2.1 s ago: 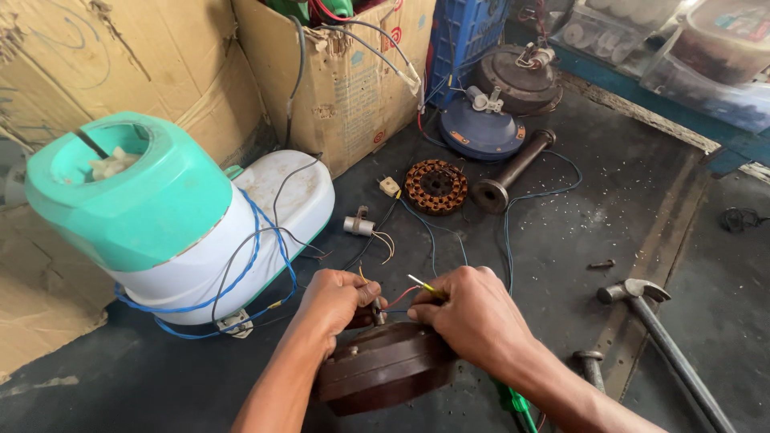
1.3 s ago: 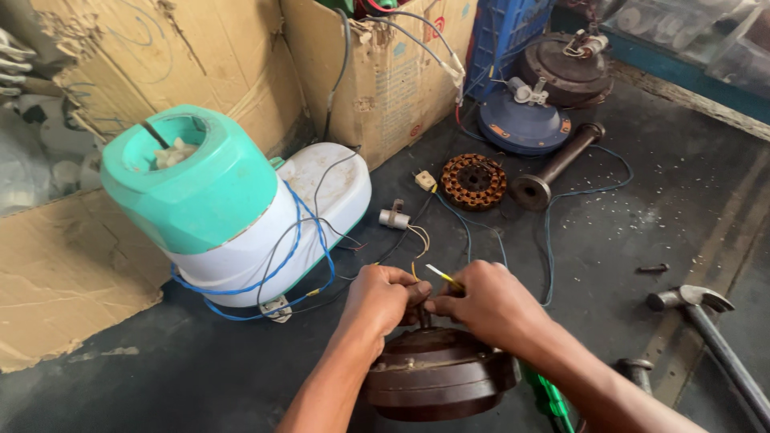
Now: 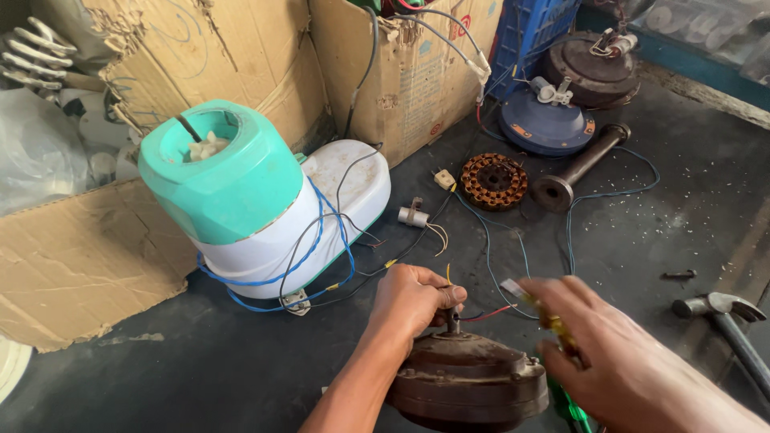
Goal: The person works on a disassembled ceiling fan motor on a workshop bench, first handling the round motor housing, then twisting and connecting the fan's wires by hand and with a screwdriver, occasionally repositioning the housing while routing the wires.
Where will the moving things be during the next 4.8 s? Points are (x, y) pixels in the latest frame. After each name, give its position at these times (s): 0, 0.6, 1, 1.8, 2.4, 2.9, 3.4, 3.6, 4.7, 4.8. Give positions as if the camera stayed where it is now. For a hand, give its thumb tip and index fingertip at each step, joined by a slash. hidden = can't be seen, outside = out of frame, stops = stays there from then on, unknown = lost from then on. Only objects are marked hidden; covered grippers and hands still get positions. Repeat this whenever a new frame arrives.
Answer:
small yellow tester screwdriver: (551, 321) (500, 325) (491, 316) (479, 314) (480, 312) (482, 314) (472, 311) (488, 313) (476, 314) (474, 315)
right hand: (539, 343)/(520, 315) (498, 330)/(489, 322) (490, 313)/(490, 316) (487, 311)/(494, 318) (488, 316)/(477, 308) (512, 328)/(500, 321) (506, 327)/(477, 304) (492, 318)/(488, 309) (525, 340)/(483, 311) (523, 341)/(489, 316)

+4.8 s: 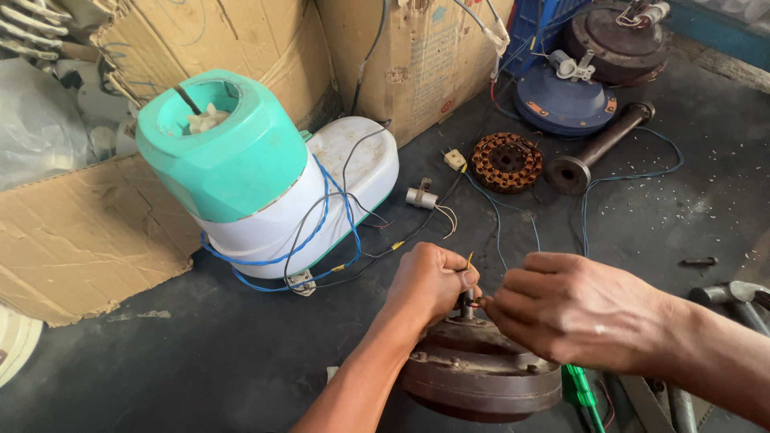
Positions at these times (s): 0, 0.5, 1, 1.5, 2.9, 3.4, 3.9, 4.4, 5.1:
small yellow tester screwdriver: (482, 302) (515, 301) (511, 299) (504, 298) (508, 305) (502, 303) (501, 307) (510, 303) (515, 308)
right hand: (533, 330)/(498, 303) (512, 312)/(505, 296) (507, 308)/(500, 293) (530, 331)/(538, 328) (514, 311)/(497, 302) (533, 338)/(497, 300) (524, 329)/(498, 299) (507, 309)/(501, 299) (527, 325)/(498, 300)

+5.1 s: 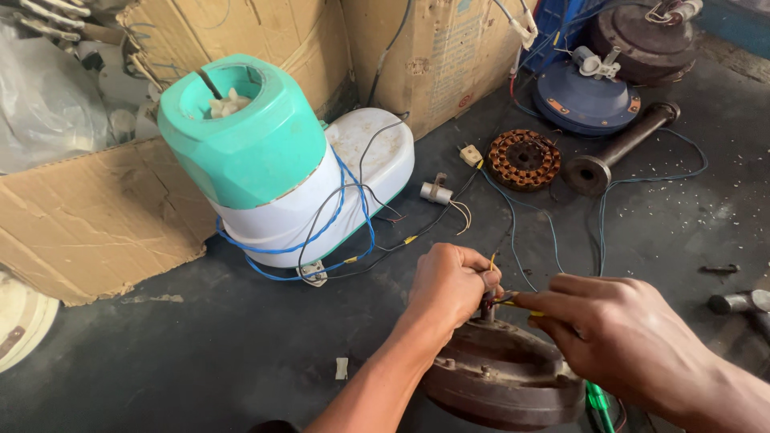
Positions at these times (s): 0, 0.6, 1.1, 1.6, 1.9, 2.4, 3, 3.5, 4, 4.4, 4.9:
brown ceiling fan motor housing with wires: (500, 374) (500, 373) (501, 376) (502, 376) (501, 376) (492, 363) (483, 354) (486, 358) (482, 355) (480, 347) (480, 348)
small yellow tester screwdriver: (531, 310) (529, 314) (525, 317) (531, 318) (517, 313) (515, 306) (508, 298) (502, 293) (499, 291) (527, 294) (507, 292)
left hand: (493, 275)/(496, 279) (496, 274)/(491, 279) (493, 277)/(495, 281) (493, 275)/(495, 286) (489, 274)/(491, 282) (481, 269)/(484, 275) (484, 271)/(472, 282) (482, 268)/(480, 285) (474, 270)/(480, 284) (479, 267)/(472, 278) (479, 263)/(476, 277)
right hand: (543, 329)/(513, 302) (535, 320)/(535, 321) (546, 337)/(529, 313) (540, 327)/(526, 320) (562, 345)/(519, 303) (520, 312)/(512, 320) (506, 300)/(501, 303) (542, 305)/(506, 292) (549, 303)/(506, 285) (527, 304)/(508, 285) (508, 296)/(501, 292)

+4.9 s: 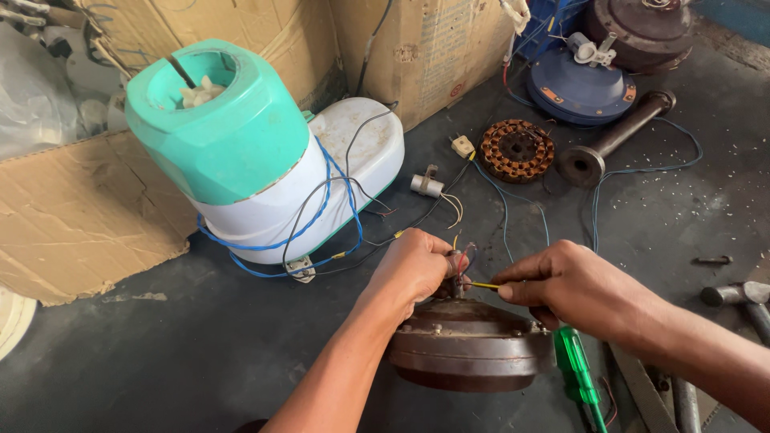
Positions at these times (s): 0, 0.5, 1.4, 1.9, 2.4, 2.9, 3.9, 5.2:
brown ceiling fan motor housing with wires: (470, 345) (473, 352) (473, 357) (441, 391) (465, 401) (470, 415) (471, 413) (460, 411)
small yellow tester screwdriver: (498, 287) (499, 287) hidden hidden (543, 330) (524, 370) (521, 358) (487, 355)
left hand: (469, 258)/(466, 273) (471, 261)/(473, 278) (467, 283)/(468, 284) (467, 292)/(457, 286) (463, 299)/(472, 309) (473, 310)/(476, 325) (476, 312)/(474, 316) (478, 305)/(483, 317)
right hand: (499, 292)/(492, 287) (504, 290)/(491, 280) (516, 305)/(481, 289) (449, 350)/(454, 323) (554, 367)/(565, 335) (535, 379)/(532, 363) (529, 369)/(525, 343) (506, 394)/(505, 367)

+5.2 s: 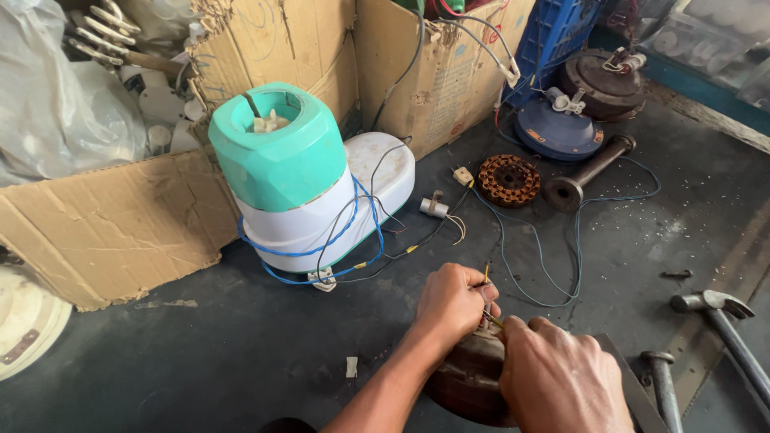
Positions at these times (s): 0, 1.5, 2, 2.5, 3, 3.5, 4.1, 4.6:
small yellow tester screwdriver: (500, 324) (524, 322) (524, 324) (506, 314) (508, 319) (506, 314) (510, 322) (527, 320)
right hand: (517, 351)/(515, 333) (537, 348)/(505, 316) (521, 332)/(515, 313) (543, 344)/(511, 305) (535, 342)/(524, 325) (546, 343)/(512, 306) (519, 329)/(510, 329) (545, 352)/(510, 310)

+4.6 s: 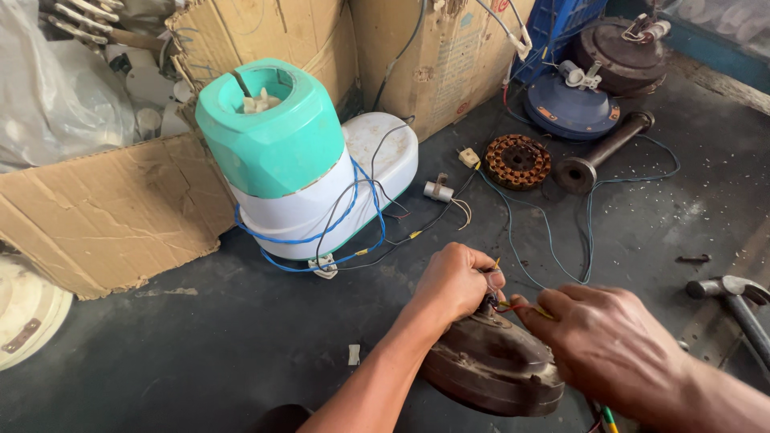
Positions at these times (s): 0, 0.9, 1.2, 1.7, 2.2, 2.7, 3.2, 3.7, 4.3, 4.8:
brown ceiling fan motor housing with wires: (492, 364) (492, 366) (490, 363) (490, 356) (484, 343) (486, 343) (493, 344) (491, 347) stops
small yellow tester screwdriver: (535, 312) (532, 310) (512, 304) (512, 304) (531, 316) (518, 306) (514, 303) (509, 296) (521, 303) (526, 305)
right hand: (555, 345)/(518, 301) (557, 338)/(516, 302) (547, 342)/(514, 297) (562, 332)/(517, 296) (535, 337)/(517, 305) (529, 319)/(513, 306) (519, 308)/(524, 321) (554, 326)/(513, 286) (523, 315)/(509, 303) (539, 323)/(511, 286)

